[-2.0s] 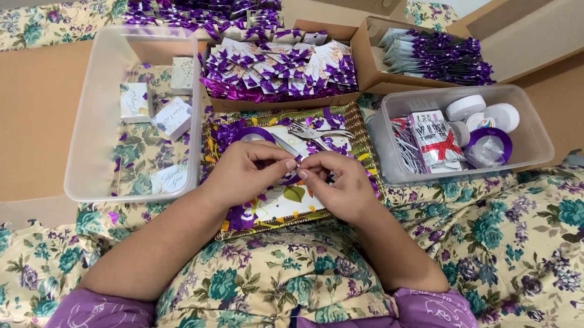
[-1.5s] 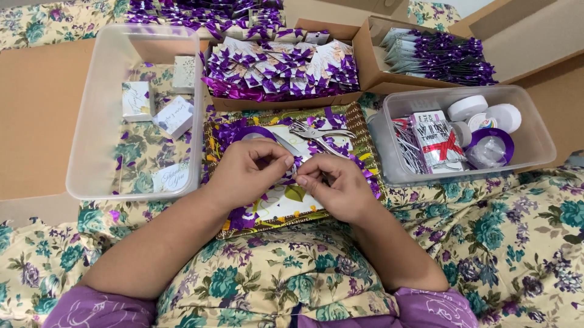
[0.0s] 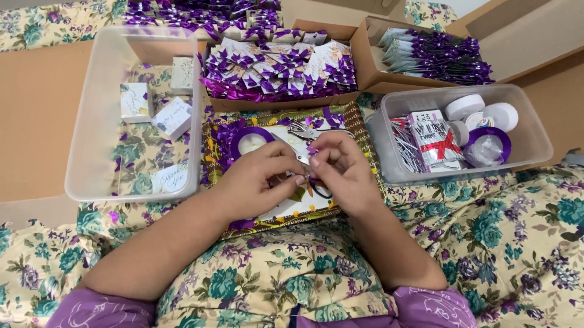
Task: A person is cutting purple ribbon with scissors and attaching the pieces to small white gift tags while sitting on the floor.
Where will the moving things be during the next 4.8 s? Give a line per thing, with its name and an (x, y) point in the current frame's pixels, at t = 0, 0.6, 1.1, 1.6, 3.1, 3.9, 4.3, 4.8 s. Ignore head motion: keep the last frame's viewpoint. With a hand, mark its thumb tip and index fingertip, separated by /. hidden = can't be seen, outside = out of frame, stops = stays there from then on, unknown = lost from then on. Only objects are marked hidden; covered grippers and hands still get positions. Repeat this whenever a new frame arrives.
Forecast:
small purple ribbon bow with twist tie: (306, 173) (305, 163) (298, 161) (295, 166) (294, 168) (300, 162) (301, 161) (298, 169)
left hand: (297, 180)/(303, 177) (291, 165)/(298, 160) (290, 162)/(297, 157) (286, 164)/(290, 160) (288, 166)/(291, 163) (290, 165)/(295, 154) (295, 170)/(299, 161) (292, 170)/(297, 167)
right hand: (315, 162)/(314, 146) (310, 166)/(302, 160) (301, 164)/(299, 161) (297, 173)/(297, 175) (297, 167)/(293, 168) (302, 170)/(300, 170) (301, 173)/(299, 172) (296, 180)/(299, 192)

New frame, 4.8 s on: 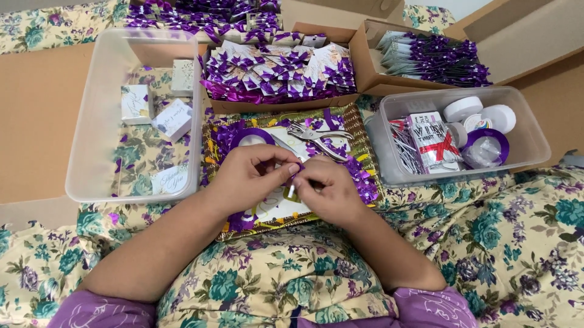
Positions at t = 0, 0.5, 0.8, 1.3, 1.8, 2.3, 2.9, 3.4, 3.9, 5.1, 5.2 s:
left hand: (291, 171)/(296, 167) (291, 172)/(296, 168) (290, 172)/(296, 169) (287, 168)/(292, 163) (291, 170)/(293, 170) (286, 169)/(291, 168) (284, 161)/(287, 159) (284, 163)/(290, 166) (291, 177)/(294, 176) (288, 167)/(291, 162) (288, 170)/(290, 165)
right hand: (295, 180)/(298, 192) (303, 167)/(298, 177) (300, 173)/(297, 180) (305, 168)/(296, 173) (303, 173)/(299, 178) (303, 169)/(297, 170) (294, 179)/(293, 182) (304, 175)/(294, 175) (296, 169)/(297, 160) (304, 167)/(296, 164) (302, 170)/(295, 171)

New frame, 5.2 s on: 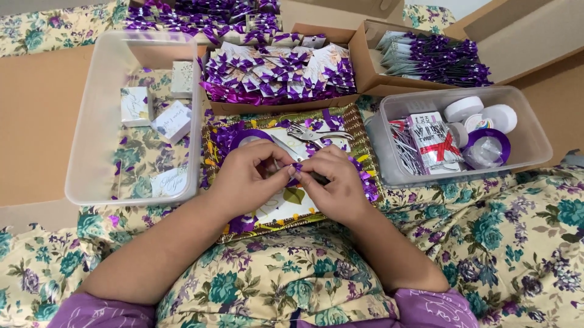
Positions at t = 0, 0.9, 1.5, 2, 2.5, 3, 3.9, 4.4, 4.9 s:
small white gift tag: (170, 182) (170, 182) (170, 182) (170, 182) (170, 182) (170, 182) (170, 182) (186, 158) (203, 131)
left hand: (287, 172)/(288, 167) (288, 170)/(291, 167) (286, 160)/(295, 159) (288, 172)/(293, 168) (286, 170)/(291, 165) (286, 168)/(293, 166) (167, 178)/(163, 152) (170, 183)/(162, 181) (186, 130)/(195, 125)
right hand: (301, 172)/(294, 173) (298, 172)/(300, 179) (301, 170)/(304, 175) (297, 176)/(304, 189) (300, 176)/(303, 189) (298, 176)/(301, 188) (303, 168)/(300, 172) (305, 167)/(304, 170) (307, 162)/(303, 163)

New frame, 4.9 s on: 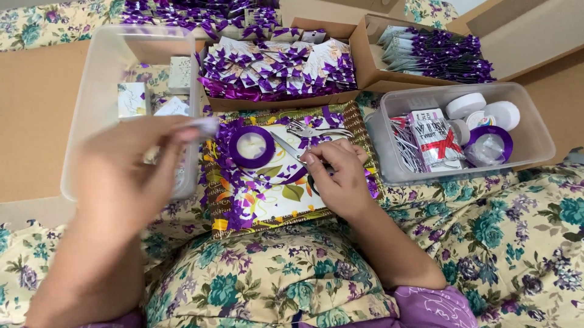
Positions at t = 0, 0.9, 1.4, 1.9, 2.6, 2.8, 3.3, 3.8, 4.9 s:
small white gift tag: (201, 128) (289, 129) (288, 144) (283, 134) (279, 131) (280, 133) (281, 136) stops
metal hole punch: (313, 132) (313, 132) (318, 133) (332, 130) (324, 141) (319, 143) stops
left hand: (183, 126)/(193, 121) (280, 138)/(282, 139) (287, 151)/(283, 140) (281, 136)/(281, 125) (278, 132)/(277, 123) (279, 135)/(280, 125) (281, 139)/(281, 128) (279, 136)/(280, 126) (281, 140)/(283, 130)
right hand: (307, 159)/(303, 161) (335, 141)/(329, 130) (324, 152)/(327, 126) (333, 146)/(333, 128) (328, 151)/(323, 139) (326, 152)/(320, 142) (321, 154)/(326, 141) (324, 146)/(327, 138) (323, 150)/(326, 143)

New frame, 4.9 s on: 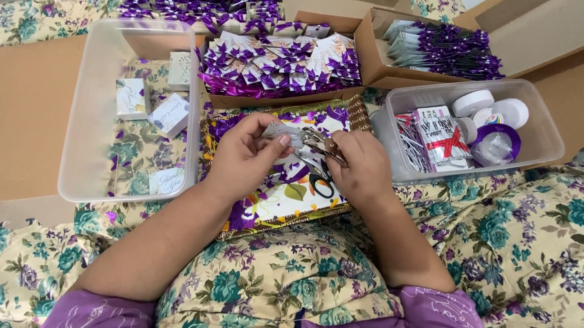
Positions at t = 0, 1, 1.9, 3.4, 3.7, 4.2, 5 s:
small white gift tag: (284, 136) (283, 136) (275, 127) (286, 145) (287, 145) (289, 147) (287, 159)
left hand: (284, 138)/(286, 127) (285, 139)/(286, 130) (278, 132)/(267, 120) (289, 154)/(294, 126) (289, 152)/(295, 126) (290, 155)/(296, 129) (292, 164)/(300, 153)
right hand: (327, 148)/(329, 140) (329, 147)/(330, 141) (326, 149)/(330, 130) (325, 139)/(319, 132) (324, 142)/(316, 136) (325, 147)/(309, 140) (310, 157)/(303, 153)

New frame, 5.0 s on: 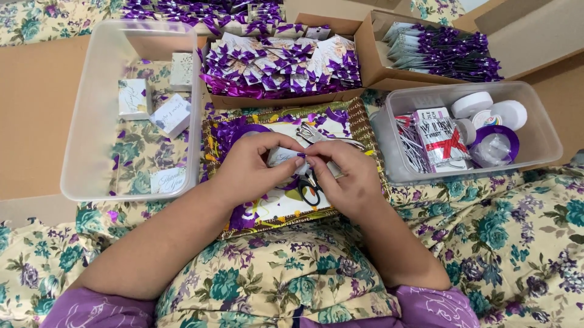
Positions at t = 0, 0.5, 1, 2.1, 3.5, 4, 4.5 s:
small purple ribbon bow with twist tie: (302, 157) (308, 153) (307, 156) (306, 157) (309, 165) (310, 175) (309, 179)
small white gift tag: (287, 159) (286, 156) (286, 160) (287, 165) (291, 168) (296, 175) (298, 177)
left hand: (293, 163)/(300, 152) (293, 154)/(297, 147) (294, 156)/(297, 152) (291, 161)/(294, 156) (299, 167)/(301, 157) (303, 177)/(305, 170) (303, 175)/(305, 174)
right hand: (310, 156)/(304, 153) (326, 151)/(315, 141) (320, 160)/(319, 132) (306, 159)/(304, 147) (316, 160)/(309, 162) (315, 167)/(310, 168) (313, 167)/(306, 170)

